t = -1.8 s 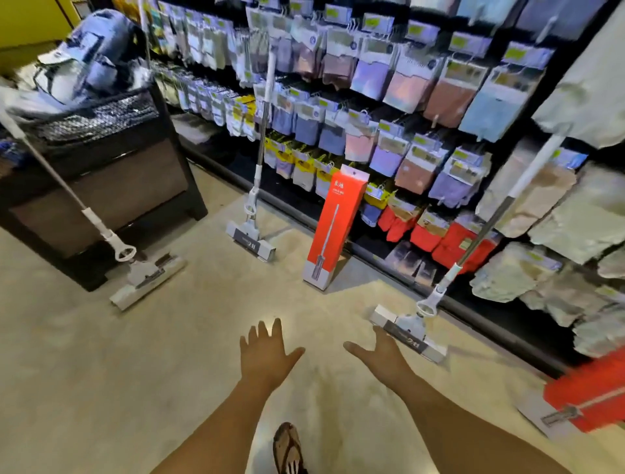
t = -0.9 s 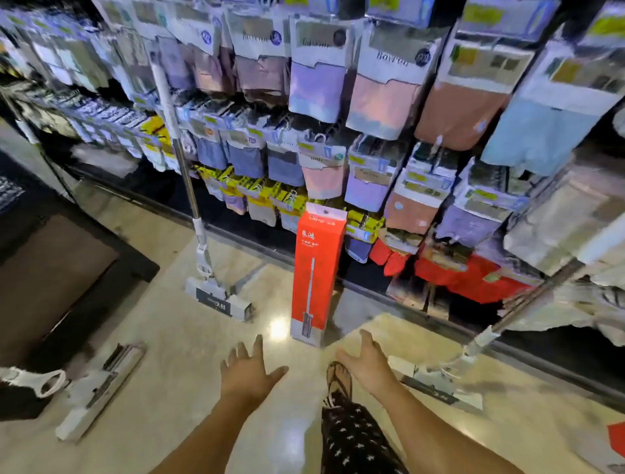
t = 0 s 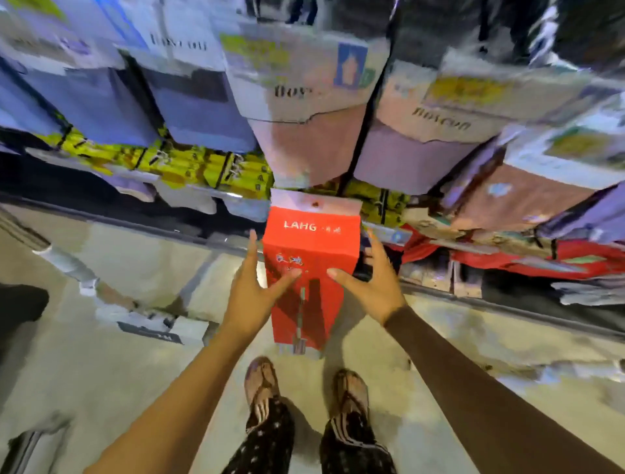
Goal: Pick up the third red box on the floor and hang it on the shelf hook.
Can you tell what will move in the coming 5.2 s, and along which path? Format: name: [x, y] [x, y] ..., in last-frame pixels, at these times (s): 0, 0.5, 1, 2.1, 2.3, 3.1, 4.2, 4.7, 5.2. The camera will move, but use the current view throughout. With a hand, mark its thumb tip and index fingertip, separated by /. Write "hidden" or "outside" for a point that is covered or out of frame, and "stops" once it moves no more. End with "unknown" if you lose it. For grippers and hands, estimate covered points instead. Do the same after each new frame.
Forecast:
tall red mop box: [308, 274] [314, 271] [338, 338] outside outside outside hidden hidden hidden
left hand: [297, 271]/[251, 225] [307, 274]/[282, 233] [343, 423]/[273, 261] unknown
right hand: [326, 267]/[361, 225] [322, 261]/[360, 216] [405, 390]/[474, 274] unknown

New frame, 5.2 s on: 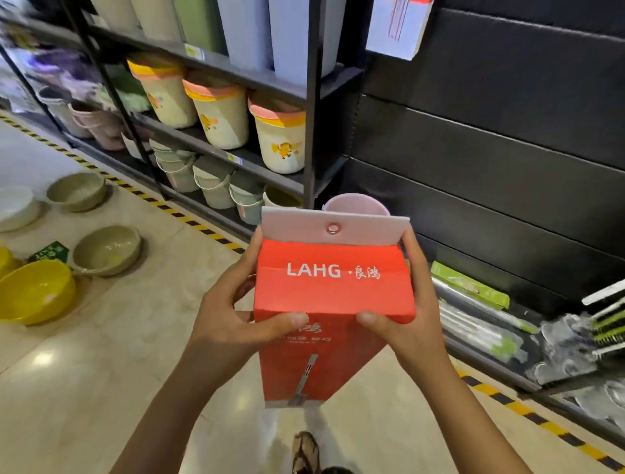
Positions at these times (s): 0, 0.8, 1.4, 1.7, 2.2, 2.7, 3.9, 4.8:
tall red mop box: [330, 308] [301, 23] outside outside outside outside outside outside
left hand: [309, 327]/[265, 226] [280, 9]/outside outside outside outside outside outside outside
right hand: [360, 311]/[405, 224] outside outside outside outside outside outside outside

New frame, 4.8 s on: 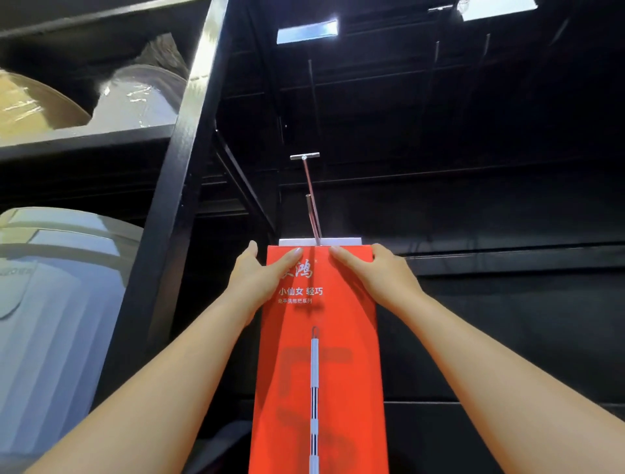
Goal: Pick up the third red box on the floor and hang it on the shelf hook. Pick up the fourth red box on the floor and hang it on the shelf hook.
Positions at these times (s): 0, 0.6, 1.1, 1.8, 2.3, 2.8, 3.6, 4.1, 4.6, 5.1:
tall red mop box: [318, 357] outside outside hidden hidden hidden hidden hidden hidden hidden
left hand: [304, 246]/[249, 239] [350, 454]/[314, 354] unknown
right hand: [333, 245]/[356, 264] outside/[598, 458] unknown

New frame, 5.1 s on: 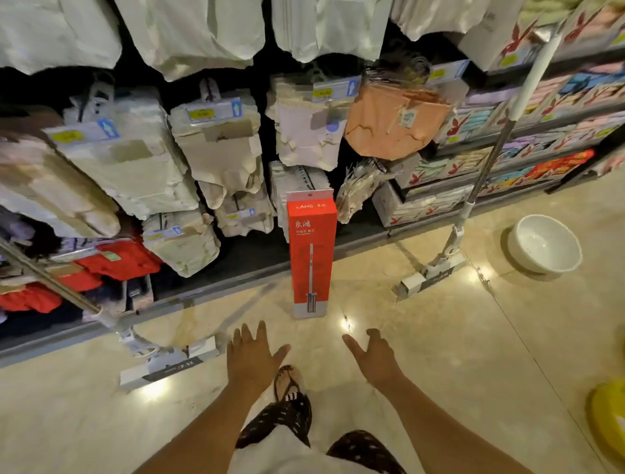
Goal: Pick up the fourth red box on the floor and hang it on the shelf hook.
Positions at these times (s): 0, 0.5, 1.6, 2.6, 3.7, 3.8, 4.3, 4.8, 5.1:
tall red mop box: [311, 254] [311, 254] [302, 233] [336, 247] outside outside outside hidden hidden
left hand: [286, 338]/[259, 315] [308, 285]/[279, 270] [312, 223]/[287, 208] [335, 235]/[303, 170] outside outside unknown
right hand: [344, 334]/[367, 332] [346, 271]/[360, 281] [321, 214]/[328, 197] [350, 221]/[378, 191] outside unknown

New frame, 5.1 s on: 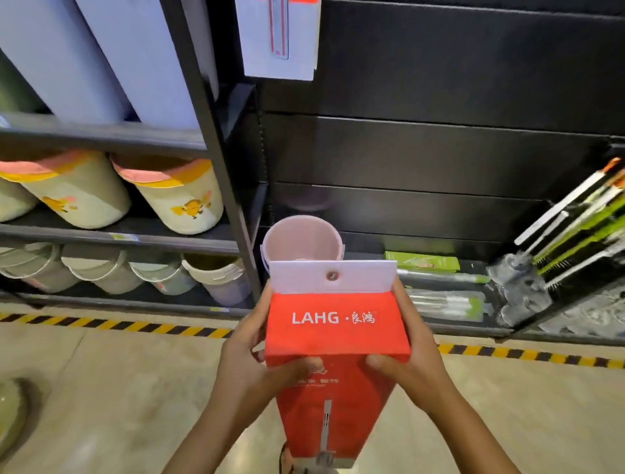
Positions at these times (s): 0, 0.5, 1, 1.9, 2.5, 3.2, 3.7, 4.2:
tall red mop box: [334, 357] [338, 112] outside outside outside outside outside outside
left hand: [326, 372]/[282, 284] [327, 78]/[275, 25] outside unknown
right hand: [366, 360]/[388, 268] [366, 78]/[385, 19] outside unknown

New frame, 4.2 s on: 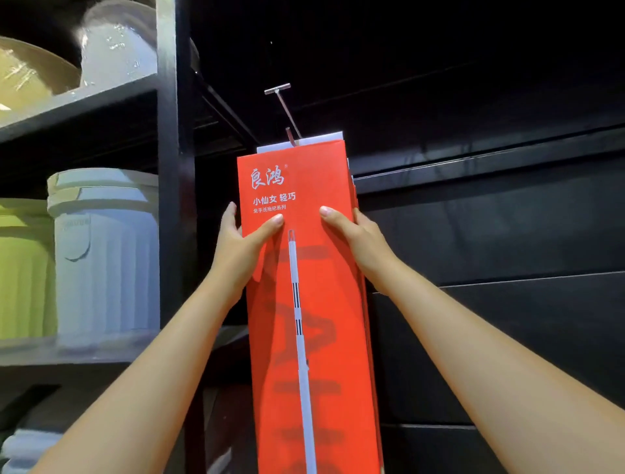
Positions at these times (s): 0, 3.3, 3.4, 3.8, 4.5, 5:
tall red mop box: [307, 313] hidden [298, 370] [306, 376] [298, 391] [291, 398]

